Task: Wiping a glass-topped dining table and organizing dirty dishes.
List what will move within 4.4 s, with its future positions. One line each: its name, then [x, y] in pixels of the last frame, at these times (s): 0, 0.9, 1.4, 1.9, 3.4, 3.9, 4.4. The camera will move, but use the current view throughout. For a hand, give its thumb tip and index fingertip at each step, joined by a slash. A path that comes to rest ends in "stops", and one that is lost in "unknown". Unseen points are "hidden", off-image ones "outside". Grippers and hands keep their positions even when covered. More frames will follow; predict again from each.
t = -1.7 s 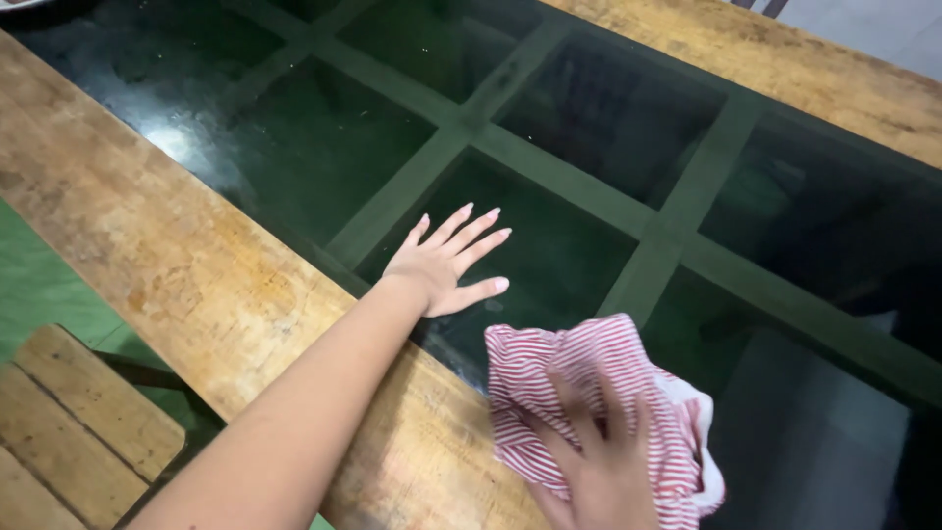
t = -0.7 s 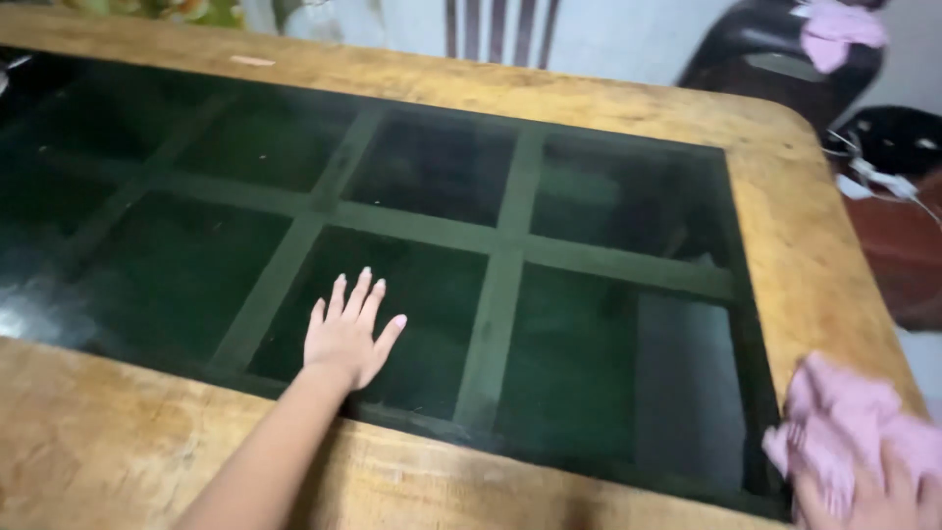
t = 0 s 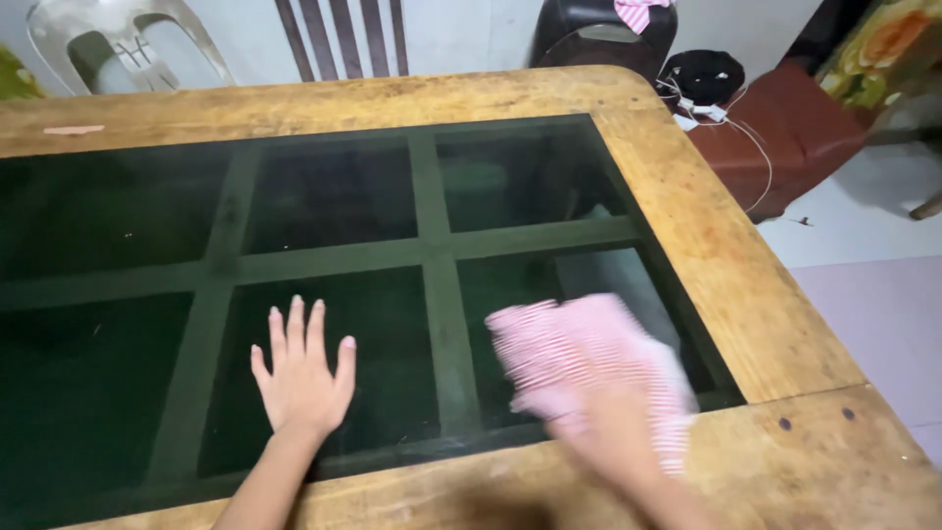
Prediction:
red and white striped cloth: [592, 371] [365, 264] [574, 158] [359, 149] [110, 392] [253, 238] [345, 138]
left hand: [354, 345]/[318, 304] [342, 342]/[306, 300] [199, 370]/[146, 342] [201, 358]/[137, 334] outside [27, 375]/outside [51, 366]/[18, 330]
right hand: [558, 419]/[545, 388] [349, 307]/[329, 270] [558, 176]/[567, 163] [316, 176]/[342, 150] [76, 486]/[99, 464] unknown

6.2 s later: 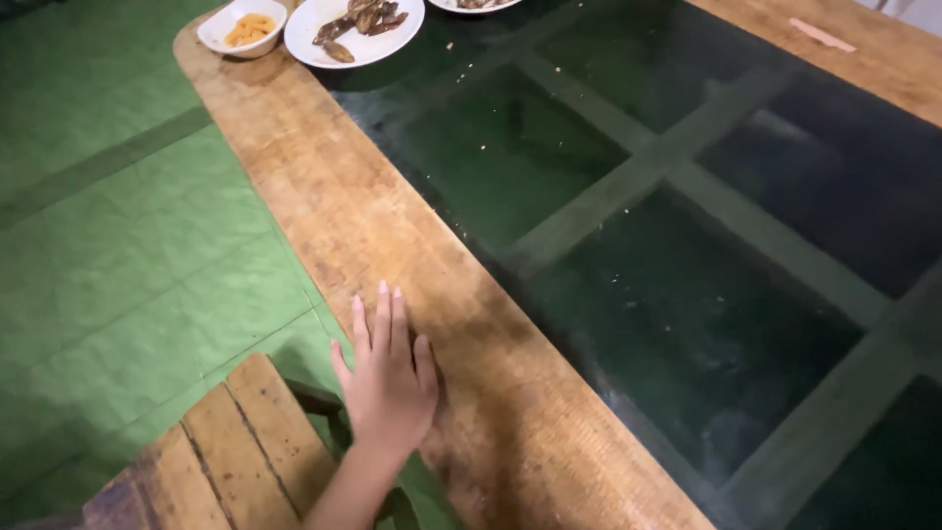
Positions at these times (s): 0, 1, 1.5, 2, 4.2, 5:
red and white striped cloth: hidden [821, 294] [895, 339] outside [816, 157] [596, 203]
left hand: [421, 341]/[394, 294] [494, 311]/[484, 265] [496, 301]/[487, 256] [590, 337]/[576, 263] [622, 349]/[630, 294] [649, 359]/[652, 299]
right hand: [836, 276]/[875, 227] [757, 304]/[802, 279] unknown

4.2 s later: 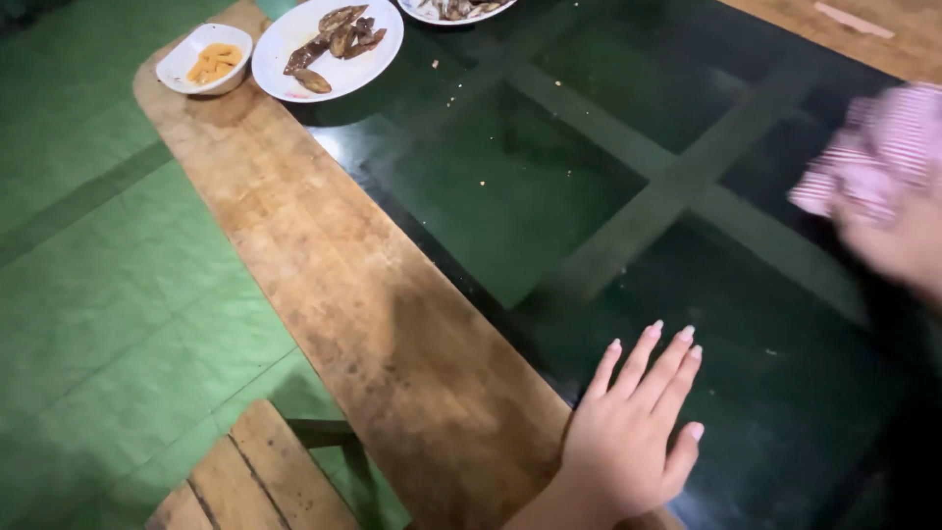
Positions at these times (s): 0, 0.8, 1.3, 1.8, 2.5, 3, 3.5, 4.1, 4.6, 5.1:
red and white striped cloth: [879, 155] [634, 245] hidden hidden [805, 408] [805, 408] [811, 401] [836, 328] outside [822, 145]
left hand: [693, 432]/[693, 358] [722, 434]/[718, 360] [709, 428]/[718, 361] [704, 428]/[711, 359] [661, 419]/[681, 359] [659, 409]/[673, 355] [656, 407]/[678, 350] [724, 281]/[755, 224] [715, 219]/[734, 167] [752, 252]/[769, 218]
right hand: [797, 200]/[830, 161] [616, 306]/[589, 264] unknown

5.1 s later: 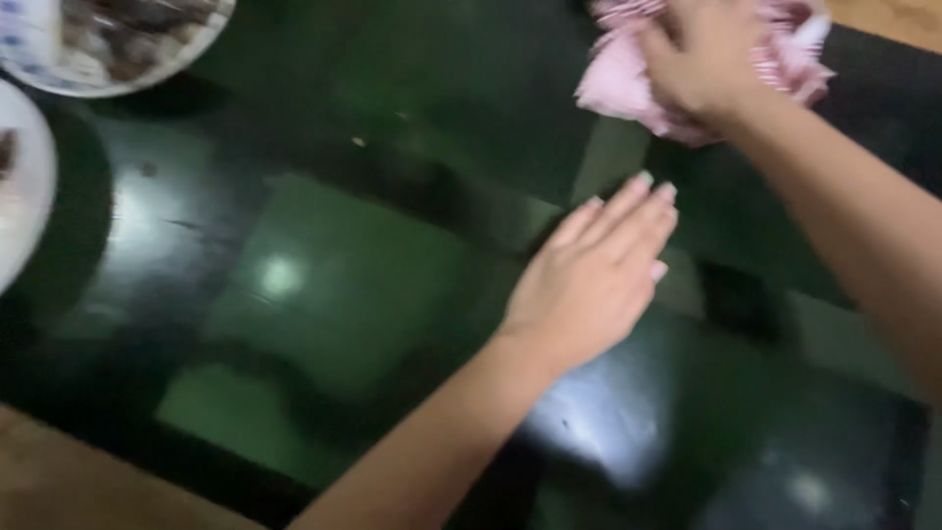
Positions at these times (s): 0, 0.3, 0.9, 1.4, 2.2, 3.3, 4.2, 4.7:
red and white striped cloth: [699, 59] [401, 208] outside outside outside outside outside outside
left hand: [659, 271]/[669, 212] [657, 283]/[687, 224] [670, 406]/[685, 321] [653, 432]/[651, 355] outside outside outside outside
right hand: [641, 31]/[653, 14] [352, 295]/[289, 197] [877, 225]/[919, 150] unknown

